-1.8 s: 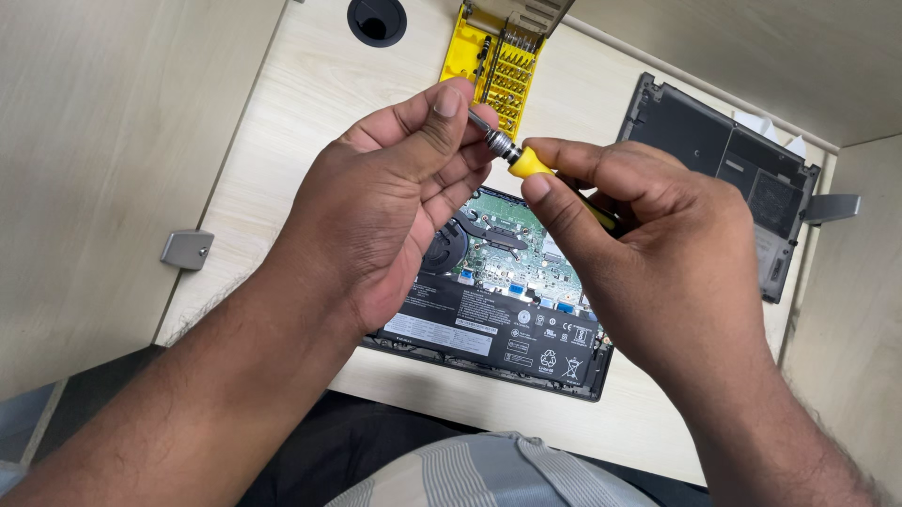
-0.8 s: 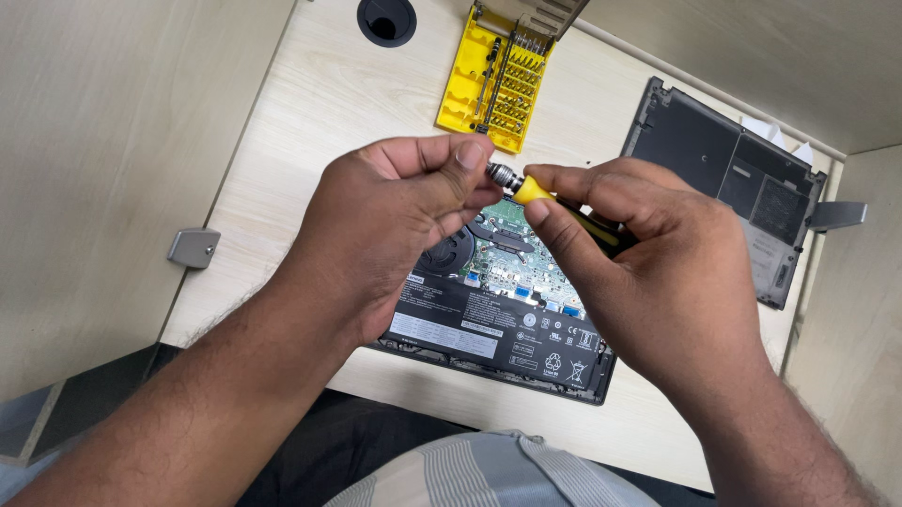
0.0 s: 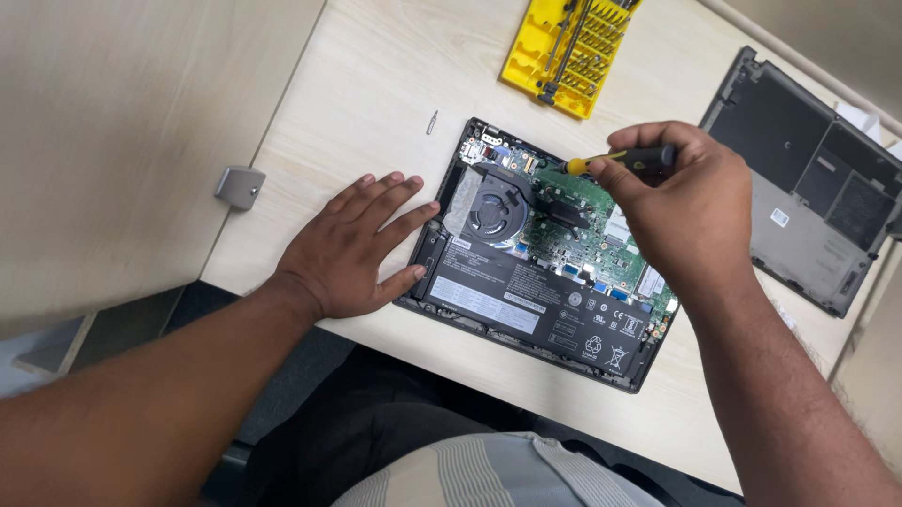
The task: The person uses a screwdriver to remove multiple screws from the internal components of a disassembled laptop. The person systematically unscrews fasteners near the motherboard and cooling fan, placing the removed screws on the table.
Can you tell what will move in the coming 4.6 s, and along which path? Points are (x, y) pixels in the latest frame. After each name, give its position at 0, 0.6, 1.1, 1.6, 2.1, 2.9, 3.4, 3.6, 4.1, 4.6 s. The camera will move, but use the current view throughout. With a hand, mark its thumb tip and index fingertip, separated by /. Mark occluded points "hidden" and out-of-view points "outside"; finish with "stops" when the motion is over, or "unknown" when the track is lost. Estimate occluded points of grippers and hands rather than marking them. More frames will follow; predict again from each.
yellow and black screwdriver: (609, 163) (580, 119) (582, 115) (578, 115) (564, 120) (562, 115) (559, 119) (559, 117) (563, 120) (639, 132)
small silver screwdriver bit: (552, 166) (535, 141) hidden hidden hidden (527, 147) (523, 147) (525, 147) (527, 149) (575, 158)
right hand: (597, 169)/(622, 148) (577, 116)/(610, 79) (579, 115)/(613, 75) (571, 117)/(605, 72) (547, 121)/(570, 71) (563, 107)/(560, 54) (561, 112)/(560, 66) (573, 113)/(561, 62) (574, 104)/(564, 78) (699, 93)/(728, 72)

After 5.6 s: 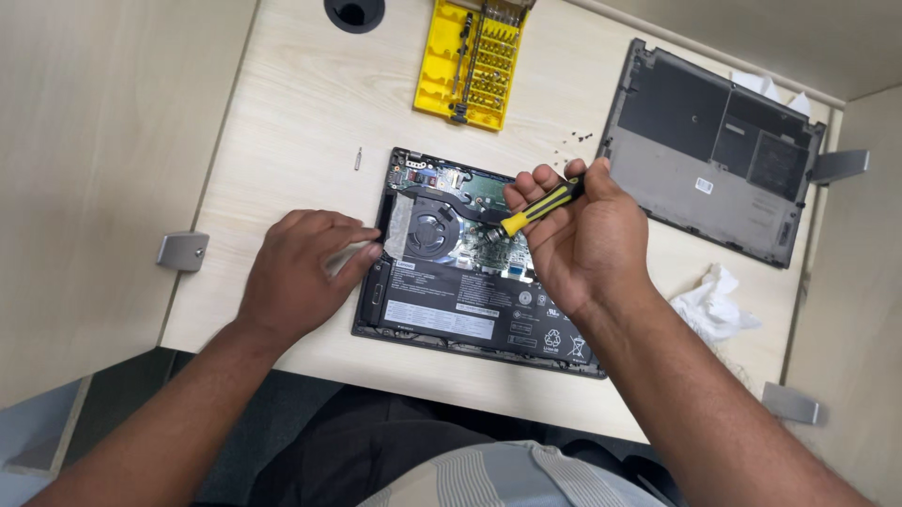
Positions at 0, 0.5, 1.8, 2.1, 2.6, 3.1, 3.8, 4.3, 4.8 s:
yellow and black screwdriver: (537, 210) (539, 194) (642, 217) (644, 221) (616, 219) (602, 189) (560, 188) (554, 197) (548, 204)
small silver screwdriver bit: (481, 241) (463, 215) (368, 137) (360, 140) stops
left hand: (379, 253)/(374, 232) (462, 219)/(462, 212) (356, 119)/(354, 117) (353, 117)/(355, 123) (329, 179)/(322, 127) stops
right hand: (614, 163)/(578, 173) (623, 166)/(585, 164) (736, 177)/(690, 182) (734, 175)/(689, 181) (621, 147)/(623, 167) (595, 115)/(594, 124) (548, 134)/(549, 137) (541, 135)/(546, 143) (543, 135)/(546, 148)

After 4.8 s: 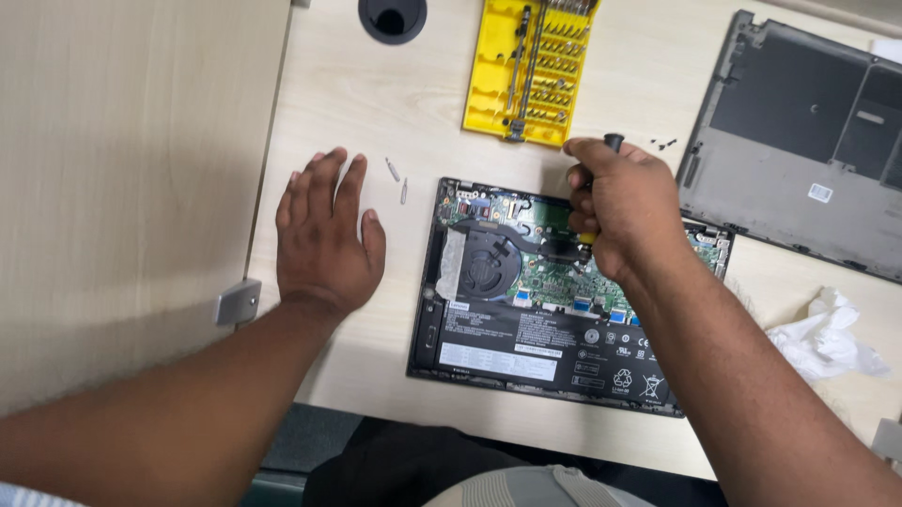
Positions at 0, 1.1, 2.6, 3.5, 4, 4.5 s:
yellow and black screwdriver: (592, 214) (607, 134) (589, 48) (563, 264) (588, 291) (657, 284)
small silver screwdriver bit: hidden hidden hidden (509, 269) (519, 279) (528, 289)
left hand: (371, 218)/(356, 158) (377, 218)/(353, 155) (379, 214)/(354, 154) (388, 220)/(375, 178) (542, 310)/(544, 299) (544, 297)/(548, 286)
right hand: (578, 141)/(583, 155) (589, 63)/(586, 78) (572, 52)/(579, 34) (525, 265)/(532, 269) (548, 300)/(551, 303) (636, 234)/(595, 246)

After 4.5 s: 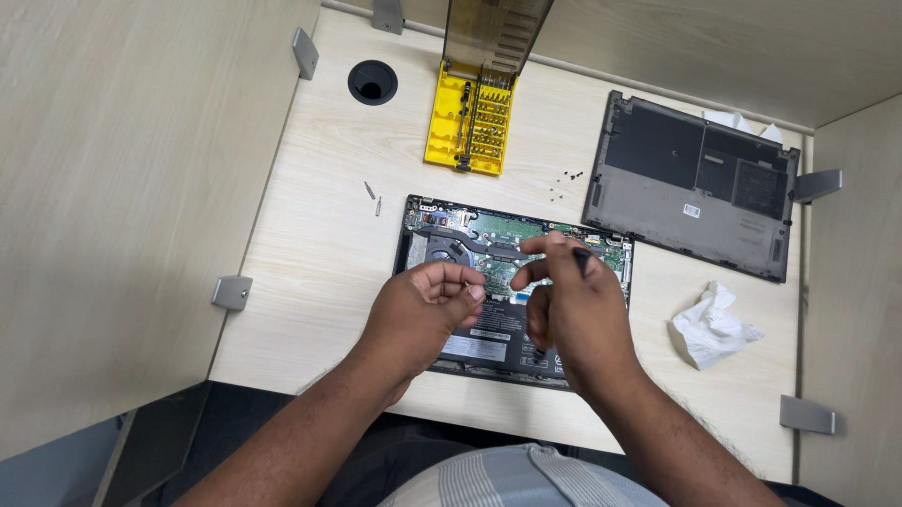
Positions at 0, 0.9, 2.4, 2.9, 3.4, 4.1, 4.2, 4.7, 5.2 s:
yellow and black screwdriver: (571, 279) (541, 295) (489, 198) (483, 197) (462, 194) stops
left hand: (483, 294)/(487, 287) (463, 279)/(468, 286) (410, 338)/(406, 269) stops
right hand: (551, 238)/(523, 251) (551, 294)/(539, 284) (484, 203)/(501, 163) (478, 203)/(492, 162) (454, 204)/(459, 149) (458, 206)/(431, 163) (464, 209)/(430, 170) (459, 197)/(438, 150) (456, 199)/(444, 142)

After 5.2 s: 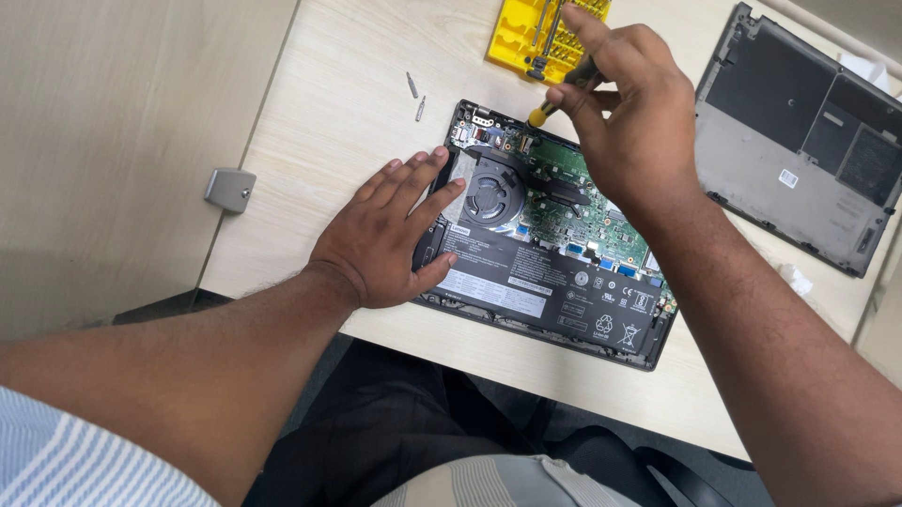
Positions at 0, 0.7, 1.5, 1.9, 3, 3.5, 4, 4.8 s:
yellow and black screwdriver: (558, 97) (556, 94) (552, 97) (553, 97) (534, 206) (511, 227) (554, 225) (693, 128)
small silver screwdriver bit: hidden hidden hidden hidden (512, 137) (494, 163) (402, 109) (406, 125)
left hand: (449, 254)/(458, 177) (449, 254)/(456, 178) (447, 254)/(455, 177) (447, 255)/(455, 178) (497, 165)/(505, 173) (489, 150)/(486, 159) (400, 123)/(386, 132) (412, 176)/(379, 160)
right hand: (553, 95)/(566, 7) (568, 98)/(552, 19) (550, 106)/(549, 27) (573, 93)/(551, 36) (550, 207)/(535, 196) (507, 233)/(494, 221) (554, 226)/(538, 221) (653, 130)/(664, 145)

